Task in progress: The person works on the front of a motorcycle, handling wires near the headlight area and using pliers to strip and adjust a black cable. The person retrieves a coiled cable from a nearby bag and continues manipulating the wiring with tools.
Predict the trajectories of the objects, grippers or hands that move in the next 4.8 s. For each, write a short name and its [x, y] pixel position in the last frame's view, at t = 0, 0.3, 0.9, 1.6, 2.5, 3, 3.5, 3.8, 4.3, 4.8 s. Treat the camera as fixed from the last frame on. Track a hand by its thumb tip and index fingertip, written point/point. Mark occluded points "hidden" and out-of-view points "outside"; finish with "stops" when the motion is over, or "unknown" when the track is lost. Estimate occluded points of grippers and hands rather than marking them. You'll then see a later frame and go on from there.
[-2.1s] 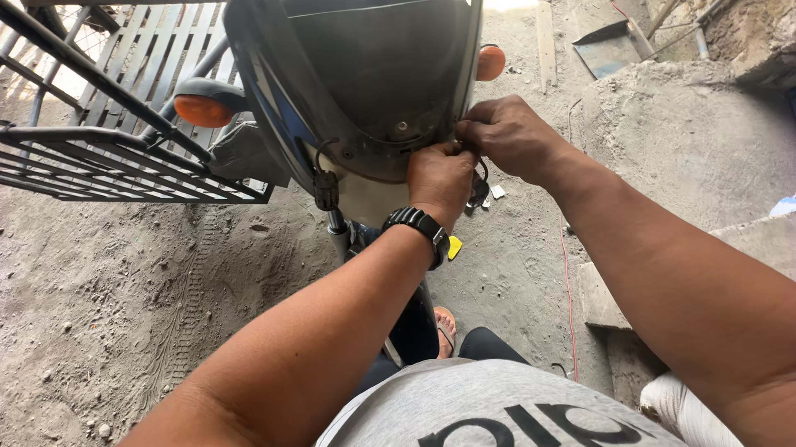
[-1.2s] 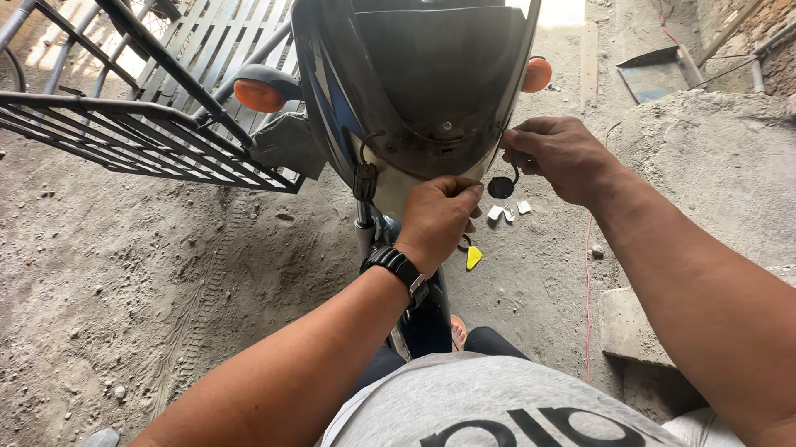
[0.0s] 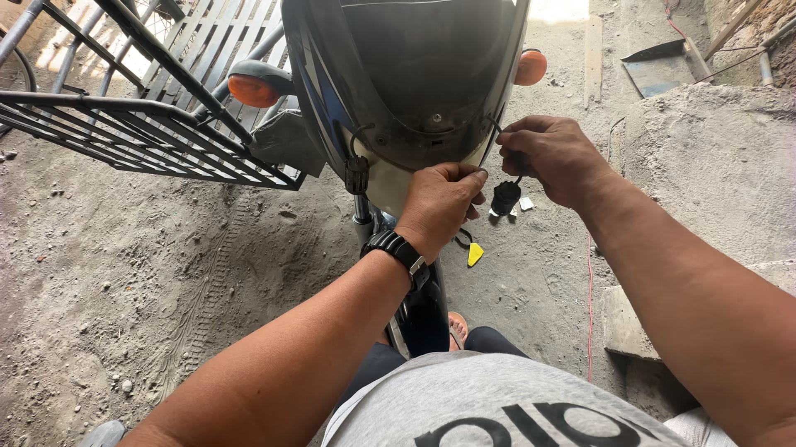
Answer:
small black auxiliary light with cable: [505, 197] [510, 190] [505, 187] [489, 192] [507, 184] [501, 183] [497, 173] [490, 166] stops
left hand: [486, 172]/[487, 179] [484, 178]/[488, 184] [474, 184]/[478, 189] [477, 181]/[481, 190] [483, 180]/[485, 185] [486, 186]/[479, 195] [468, 180]/[460, 190] [456, 186]/[457, 183] [363, 130]/[341, 122] [367, 129]/[367, 135]
right hand: [504, 135]/[498, 138] [493, 125]/[489, 134] [503, 127]/[498, 134] [505, 133]/[499, 133] [507, 127]/[501, 140] [501, 140]/[501, 136] [502, 141]/[504, 132] [508, 112]/[502, 139] [466, 162]/[465, 153] [449, 176]/[448, 168]

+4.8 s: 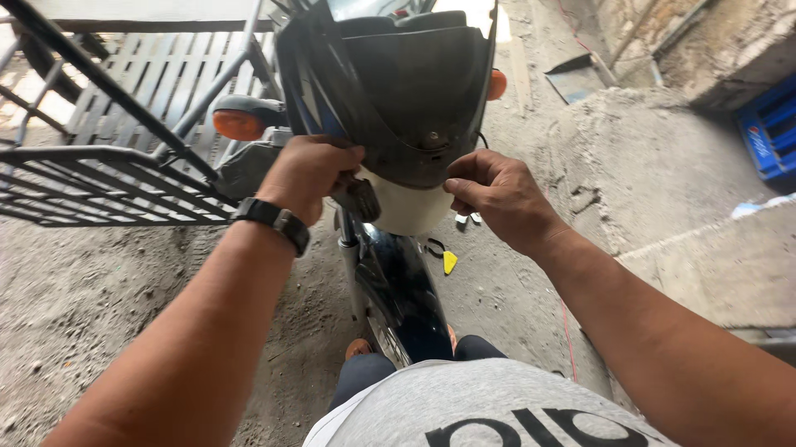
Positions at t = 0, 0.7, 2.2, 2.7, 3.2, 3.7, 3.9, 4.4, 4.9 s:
small black auxiliary light with cable: [363, 200] [366, 202] [379, 206] [359, 205] [364, 196] [363, 193] [360, 194] stops
left hand: [362, 150]/[360, 156] [369, 156]/[362, 157] [355, 166]/[360, 159] [352, 166]/[358, 161] [365, 149]/[360, 152] [364, 148]/[357, 151] [363, 147]/[356, 148] [313, 13]/outside outside/[308, 6]
right hand: [450, 183]/[445, 177] [436, 204]/[431, 201] [376, 201]/[375, 194] [369, 209]/[373, 202] [457, 140]/[456, 136] [460, 151]/[456, 145] [461, 149]/[457, 142] [470, 123]/[473, 119] [469, 88]/[478, 100]

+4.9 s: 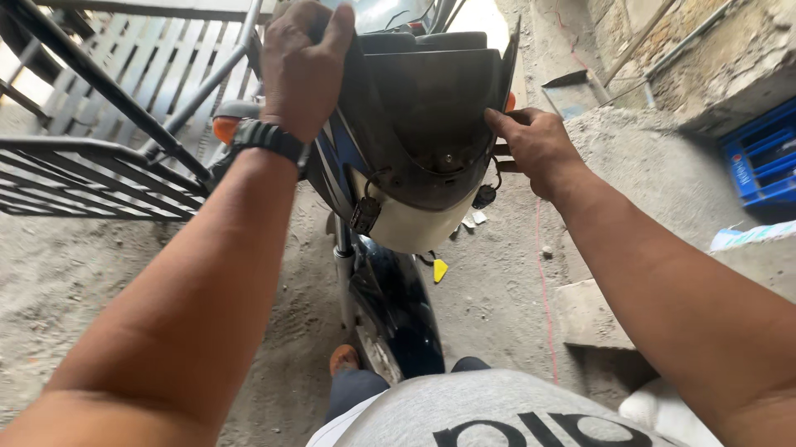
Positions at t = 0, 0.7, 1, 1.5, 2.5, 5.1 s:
small black auxiliary light with cable: [484, 196] [484, 196] [484, 196] [484, 196] [505, 210] [511, 194]
left hand: [344, 11]/[333, 23] [329, 1]/[327, 12] [336, 14]/[332, 18] [327, 8]/[335, 28] [333, 8]/[328, 14] [345, 40]/[338, 57]
right hand: [490, 115]/[494, 125] [488, 120]/[488, 142] [488, 116]/[492, 136] [490, 118]/[491, 151] [499, 158]/[497, 156] [511, 159]/[511, 163]

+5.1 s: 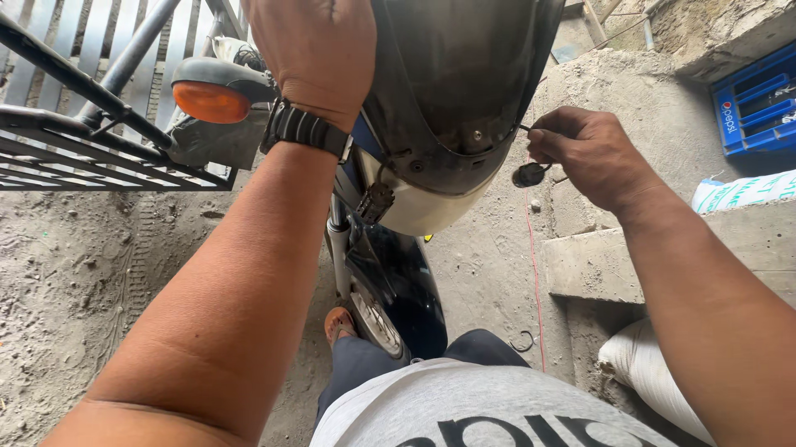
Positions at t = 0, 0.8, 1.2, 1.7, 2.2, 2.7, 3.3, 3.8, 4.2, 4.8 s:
small black auxiliary light with cable: [529, 175] [508, 172] [507, 166] [507, 166] [507, 166] [507, 166] [507, 166] [507, 166] [507, 166] [508, 176]
small black auxiliary light with cable: [374, 202] [374, 202] [374, 202] [374, 202] [374, 202] [374, 202] [374, 202] [374, 202] [374, 202] [401, 199]
left hand: outside/[332, 1] outside outside outside outside outside outside outside outside [412, 153]/[388, 148]
right hand: [532, 135]/[530, 138] [536, 146]/[537, 129] [561, 170]/[554, 155] [510, 201]/[524, 136] [503, 207]/[530, 134] [481, 230]/[490, 155] [474, 219]/[485, 150] [514, 173]/[507, 149] [552, 135]/[545, 120] [528, 138]/[525, 135]

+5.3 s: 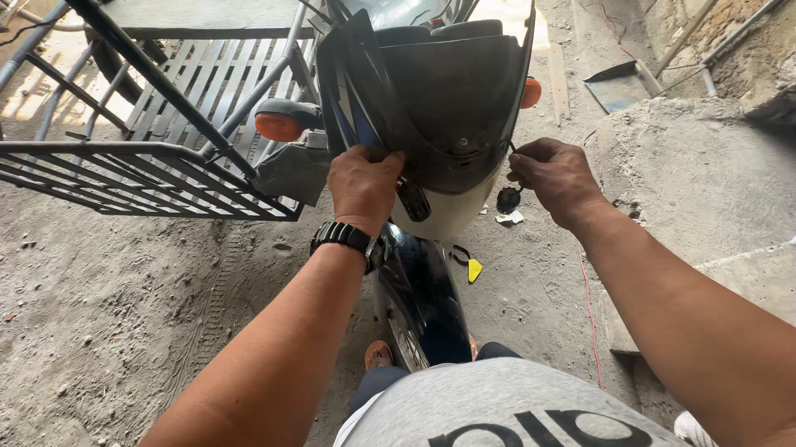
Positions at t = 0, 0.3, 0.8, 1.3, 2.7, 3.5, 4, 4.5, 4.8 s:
small black auxiliary light with cable: [507, 200] [505, 200] [505, 198] [502, 187] [497, 176] stops
small black auxiliary light with cable: [413, 201] [406, 201] [403, 199] [415, 200] [425, 190] [399, 200] [391, 204] [379, 209] [382, 203]
right hand: [512, 157]/[511, 157] [512, 158]/[511, 157] [511, 156]/[510, 157] [509, 160]/[520, 153] [400, 209]/[429, 195] [403, 214]/[417, 192] [420, 215]/[429, 196] [441, 212]/[449, 198] [447, 206]/[453, 193]

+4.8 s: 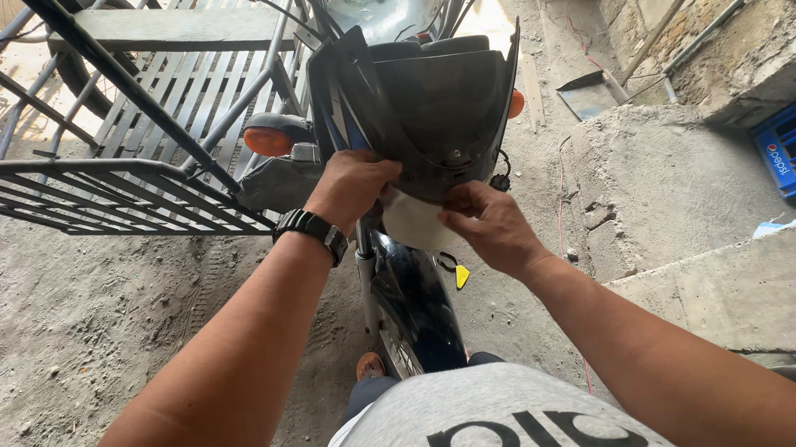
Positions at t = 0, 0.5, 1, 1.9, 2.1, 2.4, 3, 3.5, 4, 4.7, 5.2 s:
small black auxiliary light with cable: [500, 183] [500, 183] [512, 194] [506, 190] [518, 194] [517, 195] [507, 190] [501, 181] [518, 182] [511, 172] [511, 172]
small black auxiliary light with cable: [372, 216] [366, 229] [379, 234] [396, 242] hidden hidden hidden hidden hidden [411, 222] [400, 231]
left hand: [396, 165]/[394, 175] [379, 181]/[378, 196] [408, 168]/[404, 189] [403, 170]/[402, 183] [401, 165]/[400, 180] [401, 164]/[398, 174] [404, 168]/[403, 173] [410, 176]/[411, 180] [421, 156]/[421, 162] [430, 166]/[444, 174] [422, 175]/[425, 180]
right hand: [439, 216]/[444, 204] [463, 198]/[466, 188] [508, 160]/[508, 157] [505, 151]/[508, 150] [508, 152]/[513, 154] [519, 153]/[522, 154] [512, 146]/[515, 148] [509, 140]/[512, 140] [519, 131]/[525, 133] [536, 163]/[541, 155] [502, 216]/[505, 201]

